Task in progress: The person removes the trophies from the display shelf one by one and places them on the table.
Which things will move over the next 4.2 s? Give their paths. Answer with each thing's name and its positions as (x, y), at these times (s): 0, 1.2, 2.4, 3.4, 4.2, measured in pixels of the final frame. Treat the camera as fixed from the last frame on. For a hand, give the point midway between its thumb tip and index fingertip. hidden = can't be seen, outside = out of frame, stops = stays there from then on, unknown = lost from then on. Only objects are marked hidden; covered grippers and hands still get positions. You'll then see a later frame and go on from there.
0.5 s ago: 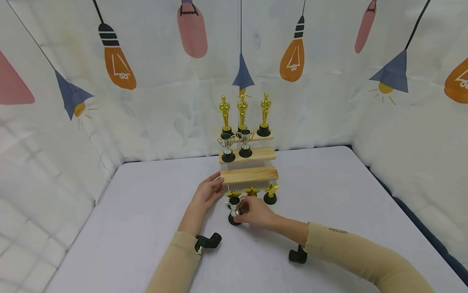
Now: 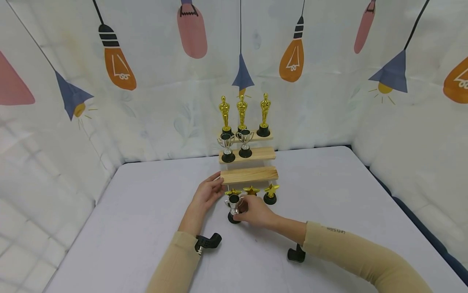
right hand: (227, 216) (229, 211) (244, 173) (241, 150) (235, 149)

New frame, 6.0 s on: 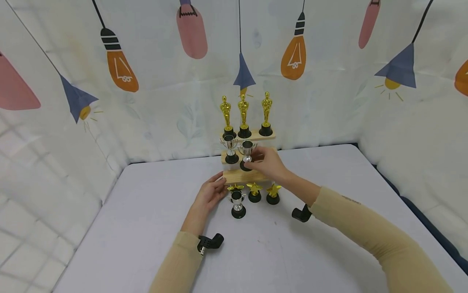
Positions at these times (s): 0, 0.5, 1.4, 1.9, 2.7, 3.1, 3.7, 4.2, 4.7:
silver cup trophy: (247, 155) (245, 166) (246, 184) (250, 191) (256, 204) (256, 209) (254, 207) (254, 206) (255, 202)
right hand: (239, 162) (237, 172) (236, 191) (241, 198) (248, 212) (250, 216) (248, 215) (248, 213) (249, 209)

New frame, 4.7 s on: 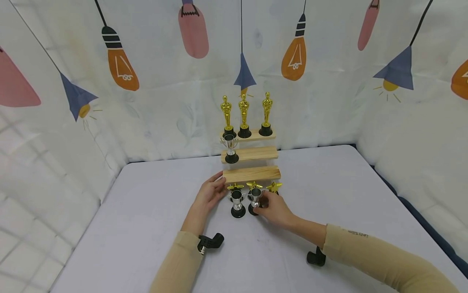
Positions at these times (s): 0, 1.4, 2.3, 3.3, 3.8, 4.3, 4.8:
right hand: (249, 209) (259, 189) (240, 164) (226, 154) stops

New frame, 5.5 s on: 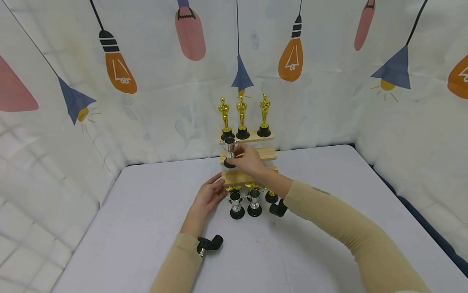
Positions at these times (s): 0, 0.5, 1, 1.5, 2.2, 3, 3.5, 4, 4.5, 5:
silver cup trophy: (230, 152) (234, 156) (240, 157) (249, 159) (272, 167) (280, 182) (277, 190) (274, 196) (272, 202) (271, 203)
right hand: (222, 157) (226, 161) (232, 162) (242, 165) (263, 174) (272, 189) (270, 197) (267, 203) (265, 208) (264, 209)

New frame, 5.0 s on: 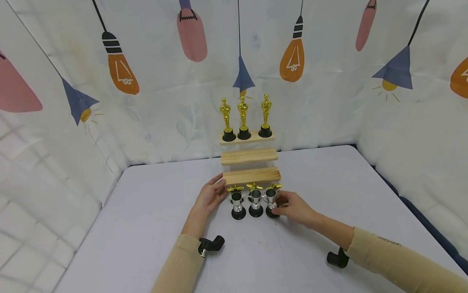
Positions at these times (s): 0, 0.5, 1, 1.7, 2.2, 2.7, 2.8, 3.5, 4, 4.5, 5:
right hand: (266, 210) (269, 208) (268, 207) (278, 198) (281, 174) (270, 162) (268, 159) (266, 133) (262, 128) (259, 125) (258, 126)

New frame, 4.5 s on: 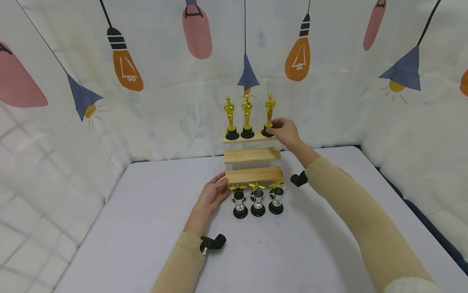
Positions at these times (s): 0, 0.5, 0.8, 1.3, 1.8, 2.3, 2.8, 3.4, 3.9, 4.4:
gold statuette trophy: (269, 115) (270, 115) (272, 114) (272, 116) (271, 122) (269, 129) (269, 135) (264, 146) (261, 154) (256, 161)
right hand: (262, 125) (262, 125) (263, 126) (264, 128) (261, 134) (260, 141) (260, 149) (256, 162) (254, 169) (248, 177)

